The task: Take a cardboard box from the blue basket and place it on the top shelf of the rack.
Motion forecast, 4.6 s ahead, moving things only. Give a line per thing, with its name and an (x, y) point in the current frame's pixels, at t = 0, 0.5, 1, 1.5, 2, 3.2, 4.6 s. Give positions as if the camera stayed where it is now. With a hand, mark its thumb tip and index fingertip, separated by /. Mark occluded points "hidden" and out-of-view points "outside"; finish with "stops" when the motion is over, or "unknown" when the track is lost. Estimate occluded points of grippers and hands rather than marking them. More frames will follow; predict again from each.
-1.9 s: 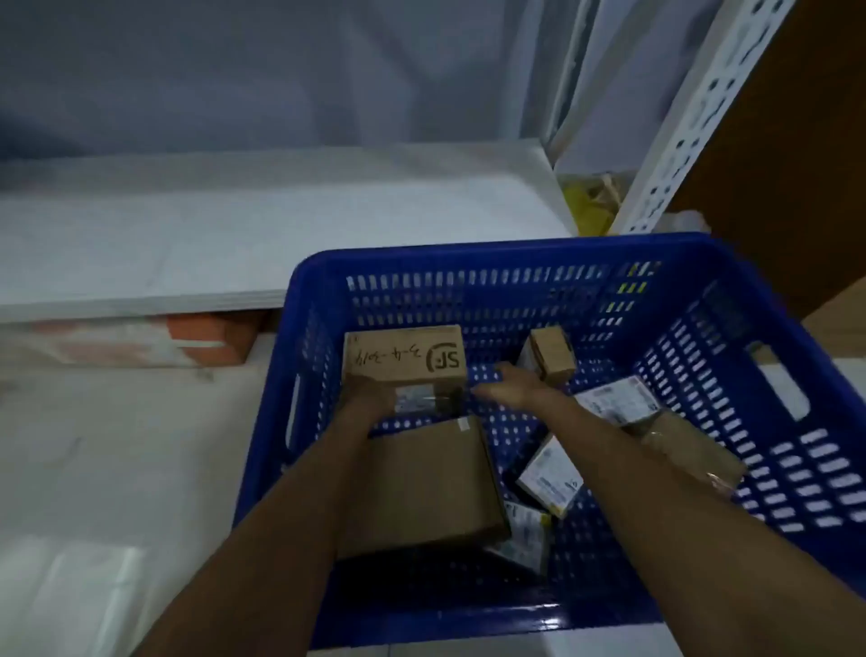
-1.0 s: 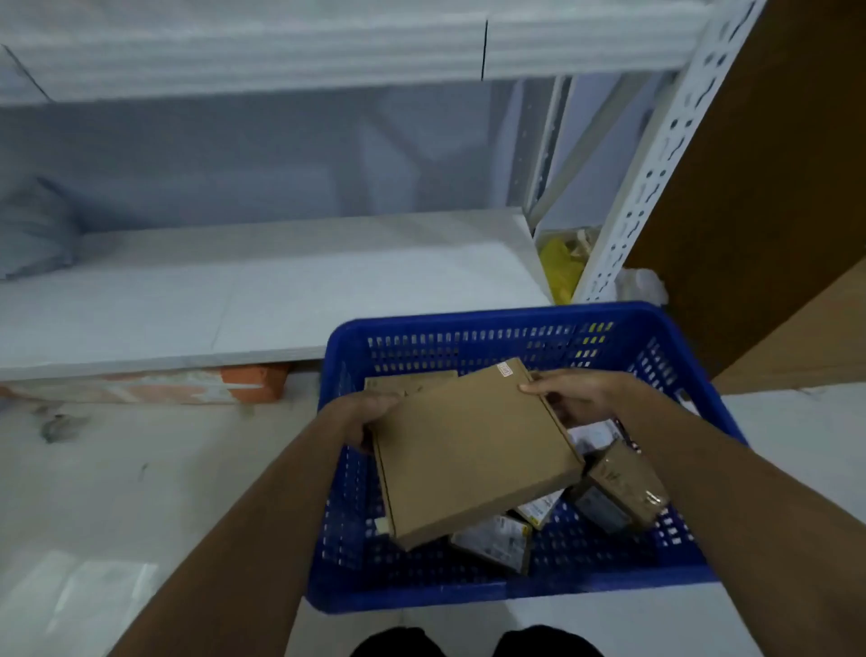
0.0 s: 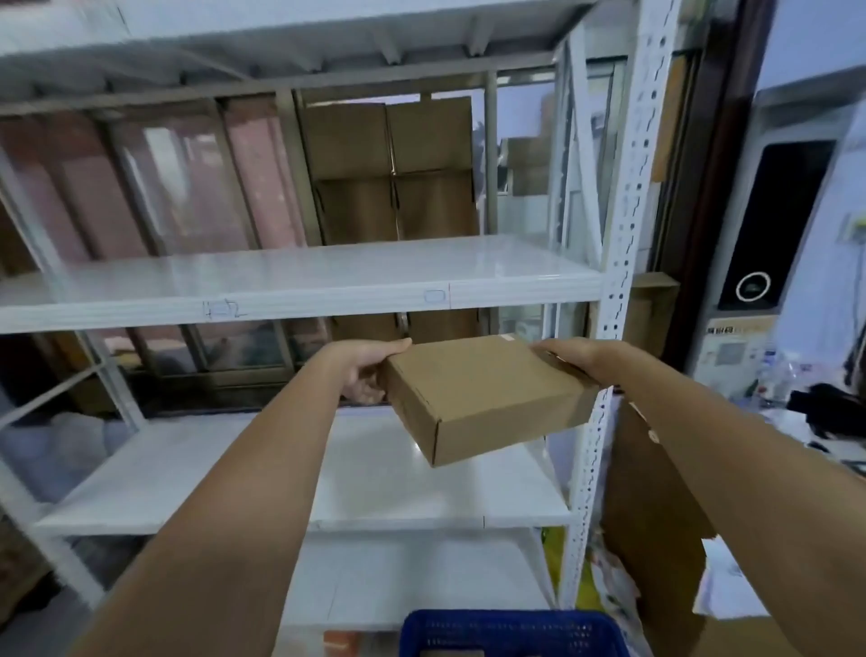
large flat cardboard box marked 1-3-1002: (484, 394) (374, 365) (195, 423) outside outside outside outside
left hand: (418, 345)/(400, 372) (326, 337)/(318, 366) (183, 372)/(195, 400) outside/(9, 273) outside outside outside
right hand: (529, 343)/(534, 378) (489, 342)/(498, 380) (335, 347)/(362, 370) (71, 218)/(155, 238) outside outside outside

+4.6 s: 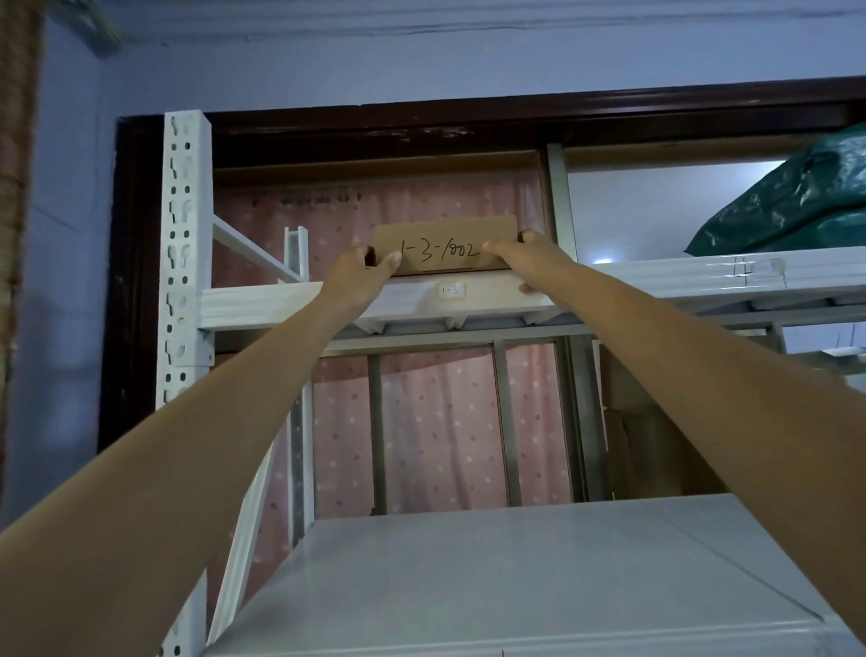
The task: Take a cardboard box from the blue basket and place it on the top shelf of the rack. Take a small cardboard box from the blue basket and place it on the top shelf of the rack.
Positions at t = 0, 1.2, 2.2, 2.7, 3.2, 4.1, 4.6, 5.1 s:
left hand: (398, 251)/(384, 261) outside unknown
right hand: (484, 241)/(501, 243) outside unknown

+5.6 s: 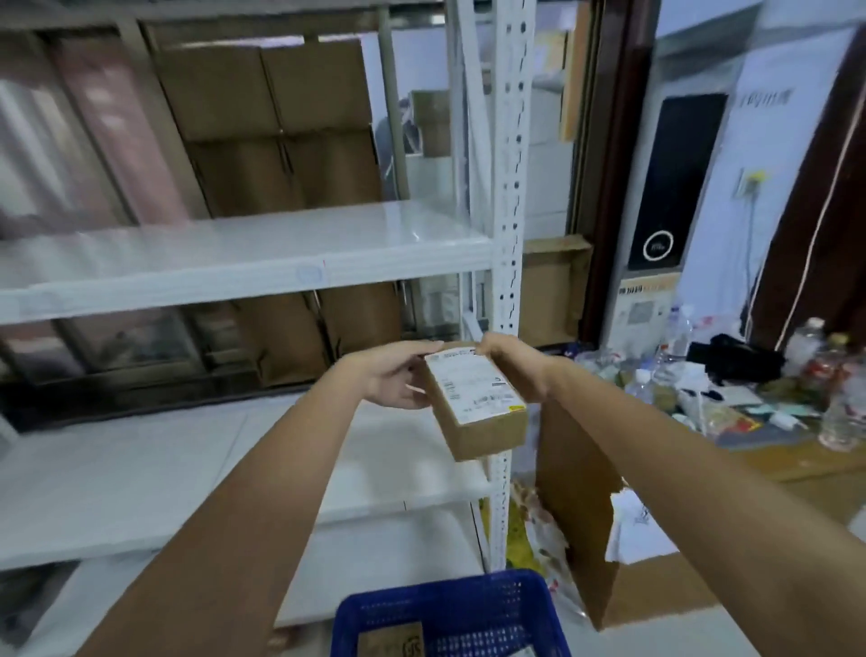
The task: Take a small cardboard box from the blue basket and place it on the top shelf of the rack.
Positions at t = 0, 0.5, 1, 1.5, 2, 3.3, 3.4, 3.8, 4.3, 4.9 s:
small cardboard box marked 2-3-8160: (474, 400) (435, 247) (397, 229) (134, 210) outside outside stops
left hand: (445, 346)/(445, 367) (391, 219)/(389, 241) (355, 203)/(345, 228) (48, 172)/(80, 212) outside outside outside outside outside (197, 361)/(202, 356)
right hand: (470, 358)/(455, 373) (500, 215)/(501, 244) (450, 199)/(456, 221) (170, 174)/(189, 194) outside outside outside outside (4, 113)/(18, 65) (314, 379)/(331, 344)

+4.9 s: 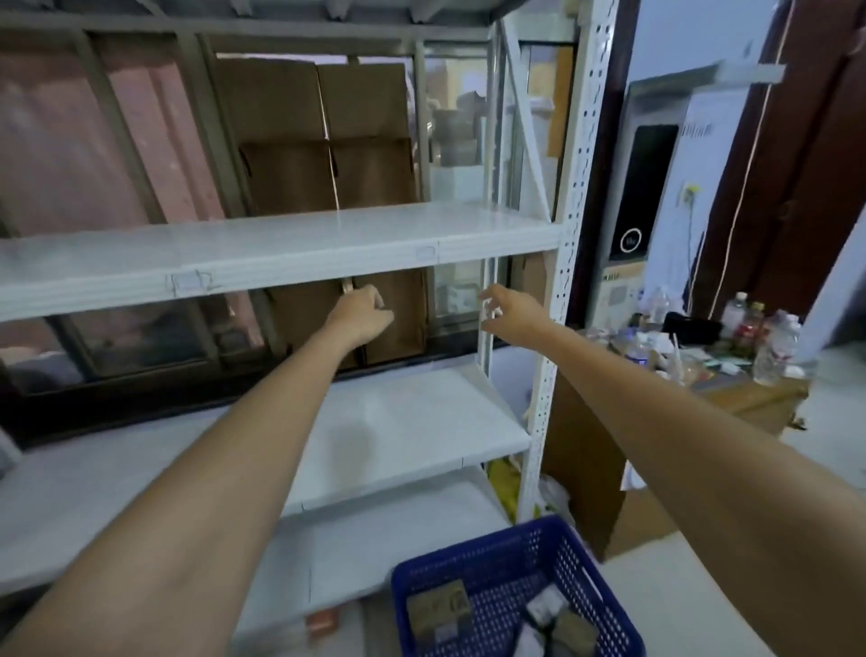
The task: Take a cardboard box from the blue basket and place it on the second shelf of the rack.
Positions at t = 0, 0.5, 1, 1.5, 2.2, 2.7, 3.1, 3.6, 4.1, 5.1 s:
SF cardboard box marked 3-4-3014: (440, 614) (440, 614) (440, 614) (440, 614) (454, 618) (493, 539) (527, 430) (544, 305) (483, 212) (407, 160)
left hand: (387, 314)/(381, 312) (438, 432)/(433, 429) (450, 512)/(447, 516) (443, 600)/(433, 601) (431, 608)/(413, 610) (482, 529)/(442, 520) (518, 422)/(486, 438) (533, 305)/(507, 325) (506, 204)/(463, 239) (368, 139)/(355, 164)
right hand: (484, 322)/(483, 298) (503, 434)/(502, 418) (516, 493)/(514, 482) (484, 586)/(484, 569) (466, 603)/(466, 598) (497, 511)/(499, 494) (522, 383)/(517, 376) (537, 248)/(536, 248) (559, 189)/(529, 231) (449, 119)/(436, 161)

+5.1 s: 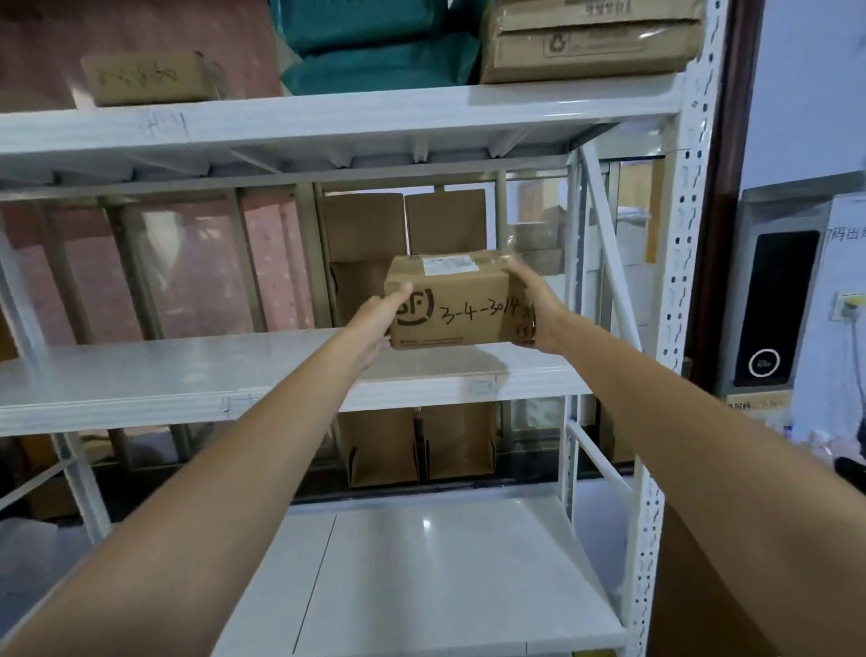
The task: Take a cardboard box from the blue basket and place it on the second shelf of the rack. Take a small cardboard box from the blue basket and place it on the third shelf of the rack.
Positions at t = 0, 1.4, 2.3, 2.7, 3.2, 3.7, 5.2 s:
SF cardboard box marked 3-4-3014: (457, 299) (462, 339) stops
small cardboard box marked 4-3-3007: outside outside outside outside outside outside (674, 443)
left hand: (414, 283)/(406, 301) (487, 445)/(478, 456) outside outside outside outside (638, 422)/(628, 456)
right hand: (503, 261)/(492, 297) (586, 446)/(601, 456) outside outside outside outside (681, 405)/(664, 417)

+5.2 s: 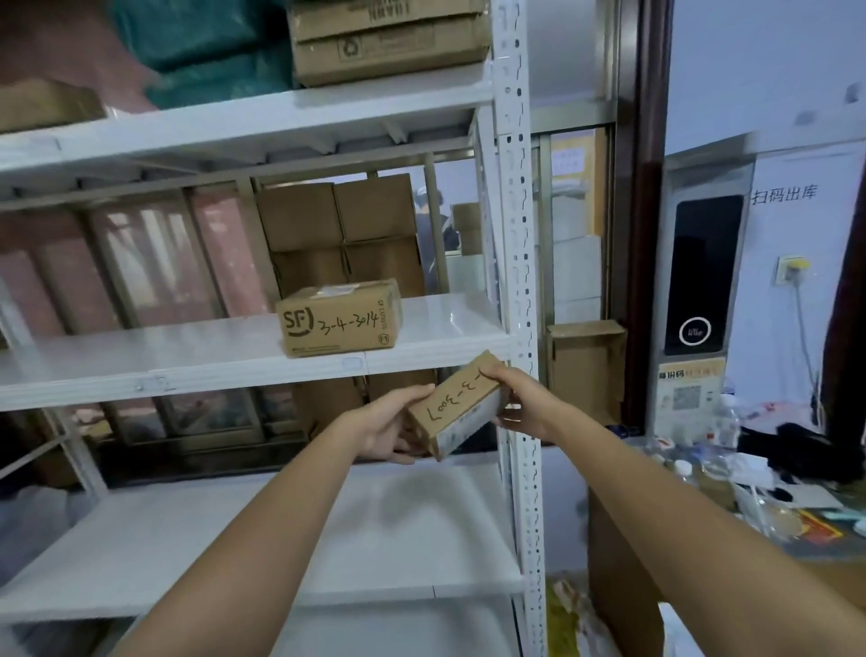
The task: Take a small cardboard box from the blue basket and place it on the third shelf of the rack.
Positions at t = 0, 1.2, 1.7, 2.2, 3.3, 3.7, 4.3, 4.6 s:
small cardboard box marked 4-3-3007: (457, 405) (47, 442) (100, 504) (204, 531) (232, 569) stops
left hand: (438, 388)/(446, 418) (5, 412)/(50, 418) (77, 498)/(85, 502) (184, 528)/(190, 537) (210, 564)/(212, 574) (206, 522)/(210, 524) (305, 529)/(310, 533) (382, 597)/(381, 603)
right hand: (477, 372)/(478, 384) (104, 400)/(155, 408) (138, 487)/(174, 481) (224, 533)/(250, 522) (242, 580)/(274, 562) (256, 554)/(284, 538) (354, 564)/(382, 543) (452, 635)/(481, 608)

